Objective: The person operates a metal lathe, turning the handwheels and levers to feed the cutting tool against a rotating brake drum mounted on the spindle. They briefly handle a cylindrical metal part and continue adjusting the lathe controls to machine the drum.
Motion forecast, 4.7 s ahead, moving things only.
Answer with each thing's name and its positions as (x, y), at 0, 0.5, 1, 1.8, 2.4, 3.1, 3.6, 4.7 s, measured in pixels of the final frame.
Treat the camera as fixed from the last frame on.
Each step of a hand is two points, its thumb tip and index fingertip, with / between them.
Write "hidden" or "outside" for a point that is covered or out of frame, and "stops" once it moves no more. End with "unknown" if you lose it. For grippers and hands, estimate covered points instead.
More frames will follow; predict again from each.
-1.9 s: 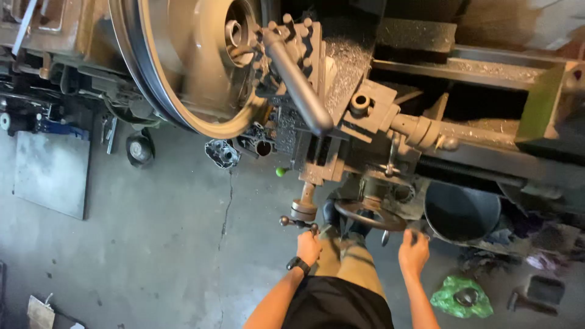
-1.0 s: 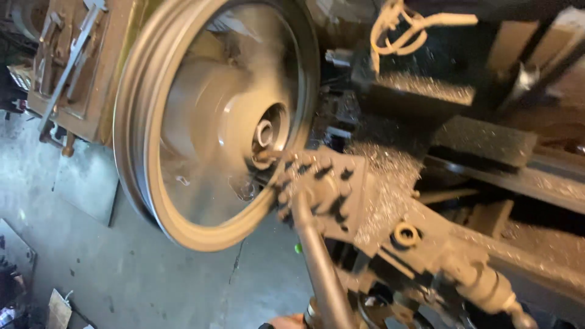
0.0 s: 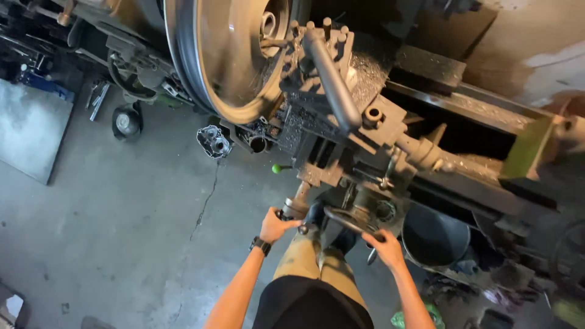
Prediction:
left hand: (299, 223)/(279, 213) (295, 221)/(283, 206) (298, 222)/(281, 207) (299, 223)/(277, 212) (293, 220)/(284, 213) (294, 219)/(283, 217) (294, 220)/(284, 219) (297, 211)/(301, 210)
right hand: (365, 238)/(371, 241) (333, 218)/(356, 224) (330, 219)/(353, 221) (330, 218)/(352, 223) stops

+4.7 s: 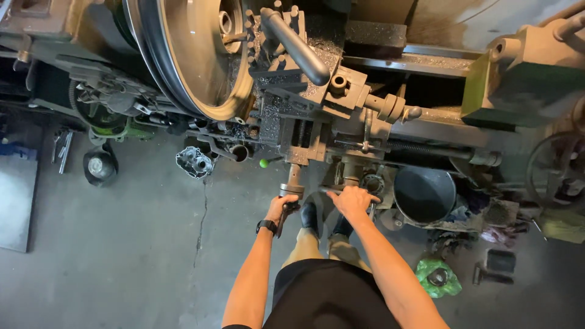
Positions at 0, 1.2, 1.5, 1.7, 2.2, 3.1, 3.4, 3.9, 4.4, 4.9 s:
hollow metal cylinder: hidden hidden hidden hidden (227, 131) (193, 169) (177, 169) (177, 169) (161, 154) (153, 136)
left hand: (294, 196)/(297, 195) (296, 217)/(295, 223) (211, 170)/(217, 174) (167, 133)/(176, 129) (219, 127)/(227, 137) (183, 185)/(186, 178) (128, 186)/(133, 162) (80, 7)/outside outside outside
right hand: (327, 193)/(349, 196) (335, 193)/(353, 192) (290, 195)/(299, 188) (238, 196)/(242, 191) (197, 173)/(204, 172) (190, 176)/(194, 173) (170, 171)/(176, 155) (169, 167)/(175, 157) (153, 152)/(161, 145) (147, 131)/(151, 131)

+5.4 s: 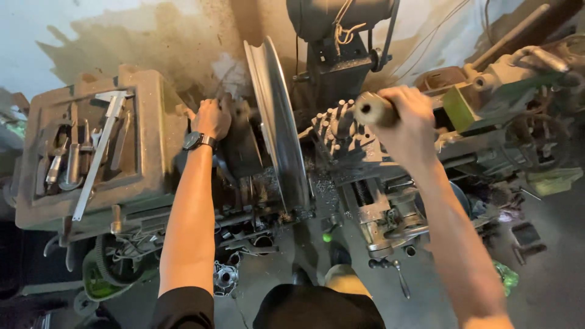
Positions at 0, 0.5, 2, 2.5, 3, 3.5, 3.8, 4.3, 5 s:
spoked motorcycle wheel with brake drum: (279, 128) (279, 128) (279, 128) (280, 114) (276, 116) (273, 126) (281, 125) stops
hollow metal cylinder: (377, 111) (364, 94) (361, 98) (363, 98) (364, 100) (368, 99) (394, 85) (228, 89) (259, 85)
left hand: (226, 99)/(219, 103) (221, 104)/(215, 108) (236, 173)/(236, 173) (256, 103)/(253, 122) (248, 82)/(245, 104) (225, 75)/(234, 91) (235, 193)/(248, 189) (242, 174)/(248, 162) (257, 177)/(265, 164)
right hand: (369, 117)/(382, 102) (351, 113)/(366, 94) (365, 113)/(370, 92) (363, 113)/(370, 90) (356, 112)/(369, 93) (362, 115)/(371, 95) (370, 89)/(377, 82) (205, 95)/(214, 90) (230, 93)/(246, 81)

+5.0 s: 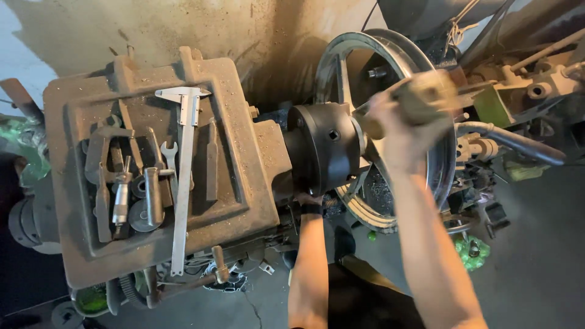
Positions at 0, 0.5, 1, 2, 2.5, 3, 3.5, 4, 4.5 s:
spoked motorcycle wheel with brake drum: (379, 137) (379, 137) (379, 137) (379, 137) (379, 137) (379, 137) (389, 133) (388, 186) (388, 186)
hollow metal cylinder: (422, 99) (349, 195) (469, 272) (488, 211) (458, 173) (459, 174) stops
lathe switch lever: (266, 268) (266, 268) (266, 268) (266, 268) (266, 268) (266, 268) (257, 251) (270, 247) hidden
left hand: (294, 174)/(303, 159) (298, 176)/(310, 172) (382, 239)/(388, 244) (419, 182)/(420, 175) (451, 221)/(452, 207) (300, 267)/(297, 267) (252, 248)/(258, 245) (267, 240)/(279, 238) (427, 258)/(409, 256)
right hand: (370, 103)/(395, 90) (329, 213)/(337, 202) (454, 271)/(439, 255) (488, 219)/(485, 203) (456, 185)/(449, 176) (502, 173)/(494, 171) (431, 100)/(423, 108) (445, 231)/(442, 225) (473, 207)/(469, 206)

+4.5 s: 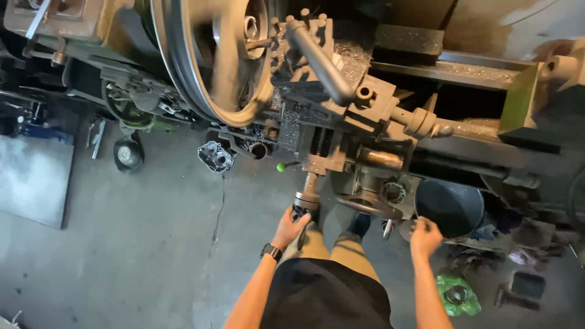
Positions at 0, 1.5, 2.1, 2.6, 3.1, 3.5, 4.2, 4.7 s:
left hand: (307, 216)/(302, 207) (308, 213)/(296, 201) (308, 210)/(296, 213) (310, 210)/(297, 212) (310, 210)/(298, 211) (310, 211)/(299, 209) (309, 199)/(313, 201) (311, 200)/(311, 201)
right hand: (418, 218)/(418, 216) (382, 211)/(390, 210) (361, 205)/(385, 205) stops

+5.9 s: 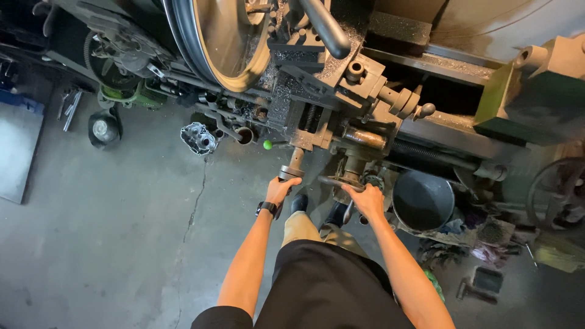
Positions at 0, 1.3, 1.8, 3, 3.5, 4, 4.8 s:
T-handle socket wrench: hidden hidden hidden (401, 133) (405, 54) (388, 51) (445, 153)
left hand: (299, 180)/(292, 180) (303, 200)/(273, 178) (303, 203)/(274, 179) (361, 71)/(370, 41) (361, 53)/(363, 43) (358, 54)/(361, 43) (358, 49)/(358, 40)
right hand: (343, 187)/(365, 192) (359, 192)/(371, 191) (370, 183)/(374, 180) (404, 155)/(404, 142) (415, 67)/(417, 59) (396, 53)/(399, 49) (449, 182)/(442, 175)

